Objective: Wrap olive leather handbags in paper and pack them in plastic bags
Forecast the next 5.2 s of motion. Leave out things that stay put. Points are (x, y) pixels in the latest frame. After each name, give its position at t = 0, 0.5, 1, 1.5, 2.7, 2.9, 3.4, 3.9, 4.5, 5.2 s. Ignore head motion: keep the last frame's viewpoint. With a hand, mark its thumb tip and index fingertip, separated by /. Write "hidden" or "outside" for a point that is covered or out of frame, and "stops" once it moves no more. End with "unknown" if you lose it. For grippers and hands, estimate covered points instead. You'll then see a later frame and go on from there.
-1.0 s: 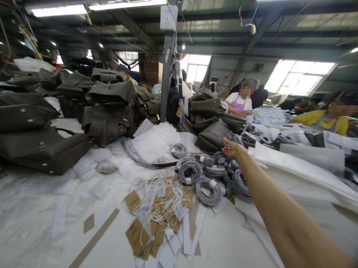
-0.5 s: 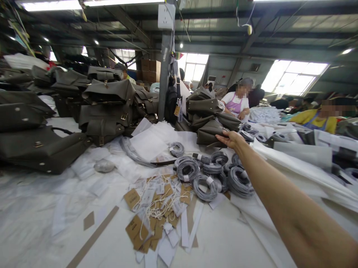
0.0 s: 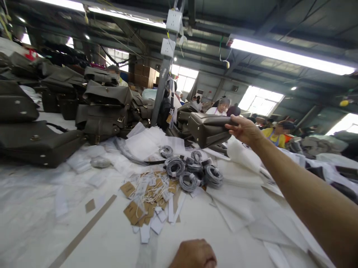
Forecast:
olive leather handbag: (210, 130) (263, 221) outside outside outside outside outside outside outside outside
left hand: outside (189, 212)/(192, 216) (195, 240)/(192, 229) outside outside outside (184, 249)/(178, 243) (201, 237)/(194, 217) outside outside
right hand: (229, 116)/(235, 119) (300, 224)/(325, 226) outside unknown

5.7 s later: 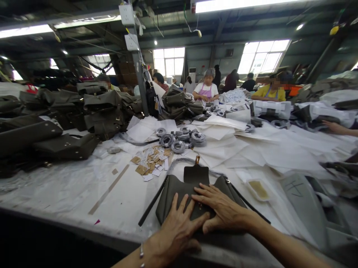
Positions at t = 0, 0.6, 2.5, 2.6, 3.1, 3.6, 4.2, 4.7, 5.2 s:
olive leather handbag: (199, 201) (199, 206) (198, 200) (198, 200) (196, 205) (182, 208) (193, 212) (197, 206) (197, 206)
white wrapping paper sheet: hidden hidden (266, 149) (265, 147) (251, 133) (202, 199) (190, 190) (195, 198) (197, 199)
left hand: (202, 254)/(209, 213) (202, 256)/(199, 205) (199, 221)/(206, 210) (201, 222)/(206, 209) (203, 223)/(207, 208) (205, 224)/(206, 212) (206, 228)/(205, 212) (190, 238)/(198, 227) (198, 211)/(207, 201)
right hand: (206, 237)/(192, 198) (203, 241)/(194, 199) (271, 136)/(272, 141) unknown

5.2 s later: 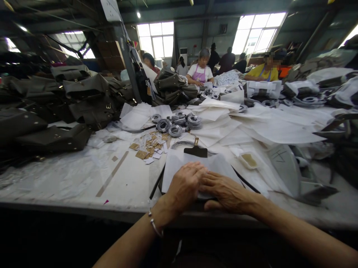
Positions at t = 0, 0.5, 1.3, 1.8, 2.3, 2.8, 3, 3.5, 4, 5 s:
white wrapping paper sheet: (197, 171) (198, 170) (196, 178) (197, 180) (198, 180) (197, 180) (196, 180) (198, 181) stops
left hand: (198, 180)/(206, 172) (193, 176)/(198, 169) (192, 169)/(189, 163) (191, 165)/(187, 164) (192, 165)/(186, 164) (191, 167)/(196, 160) (192, 170)/(199, 168) (192, 171)/(200, 170) (195, 172)/(198, 171) (198, 190)/(201, 186)
right hand: (204, 212)/(191, 189) (196, 174)/(196, 176) (193, 173)/(197, 161) (196, 163)/(204, 165) (202, 159)/(209, 164) (202, 159)/(207, 150) (203, 161)/(202, 148) (205, 162)/(204, 145) (203, 161)/(202, 164) (200, 182)/(198, 176)

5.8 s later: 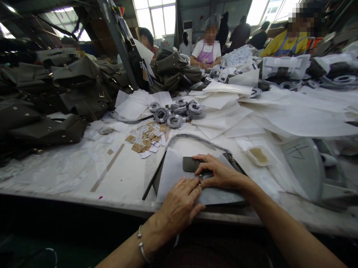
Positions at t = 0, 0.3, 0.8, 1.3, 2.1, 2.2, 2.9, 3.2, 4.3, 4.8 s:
left hand: (204, 206)/(205, 189) (204, 203)/(206, 187) (201, 205)/(206, 187) (203, 203)/(205, 187) (202, 199)/(207, 187) (202, 199)/(207, 186) (202, 196)/(211, 188) (200, 201)/(214, 190) unknown
right hand: (201, 186)/(197, 177) (199, 183)/(195, 179) (198, 180)/(199, 184) (197, 181)/(200, 184) (243, 158)/(240, 155) (254, 161)/(253, 153) (264, 160)/(258, 153) (261, 160)/(269, 170) (183, 137)/(189, 140) (174, 133)/(171, 128)

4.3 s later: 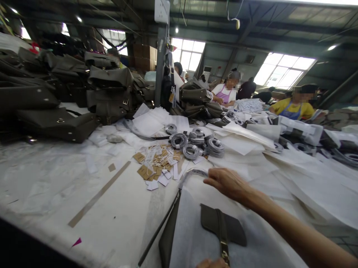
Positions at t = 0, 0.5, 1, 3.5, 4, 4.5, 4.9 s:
folded white foam strip: hidden hidden hidden hidden (231, 126) (245, 172) (208, 261)
right hand: (206, 179)/(212, 184) (190, 165)/(187, 158) (247, 172)/(247, 175) (279, 146)/(285, 152) (228, 132)/(227, 128) (285, 167)/(277, 148) outside/(240, 258)

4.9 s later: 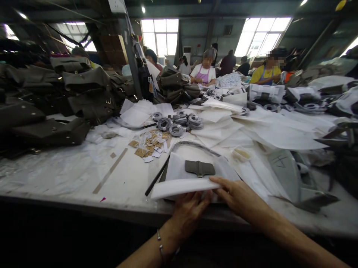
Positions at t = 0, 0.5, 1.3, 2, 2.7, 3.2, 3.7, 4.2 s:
folded white foam strip: (187, 186) (181, 187) (196, 184) (199, 186) (199, 187) (195, 182) (195, 181) (198, 182)
left hand: (204, 205)/(213, 192) (202, 204)/(207, 201) (204, 211)/(211, 200) (201, 197)/(198, 174) (193, 197)/(197, 179) (196, 195)/(203, 181) (199, 194)/(206, 182) (203, 198)/(210, 184)
right hand: (214, 189)/(207, 180) (192, 199)/(183, 180) (209, 195)/(201, 181) (206, 197)/(200, 181) (205, 205)/(201, 184) (208, 203)/(201, 181) (205, 197)/(201, 182) (287, 231)/(287, 235)

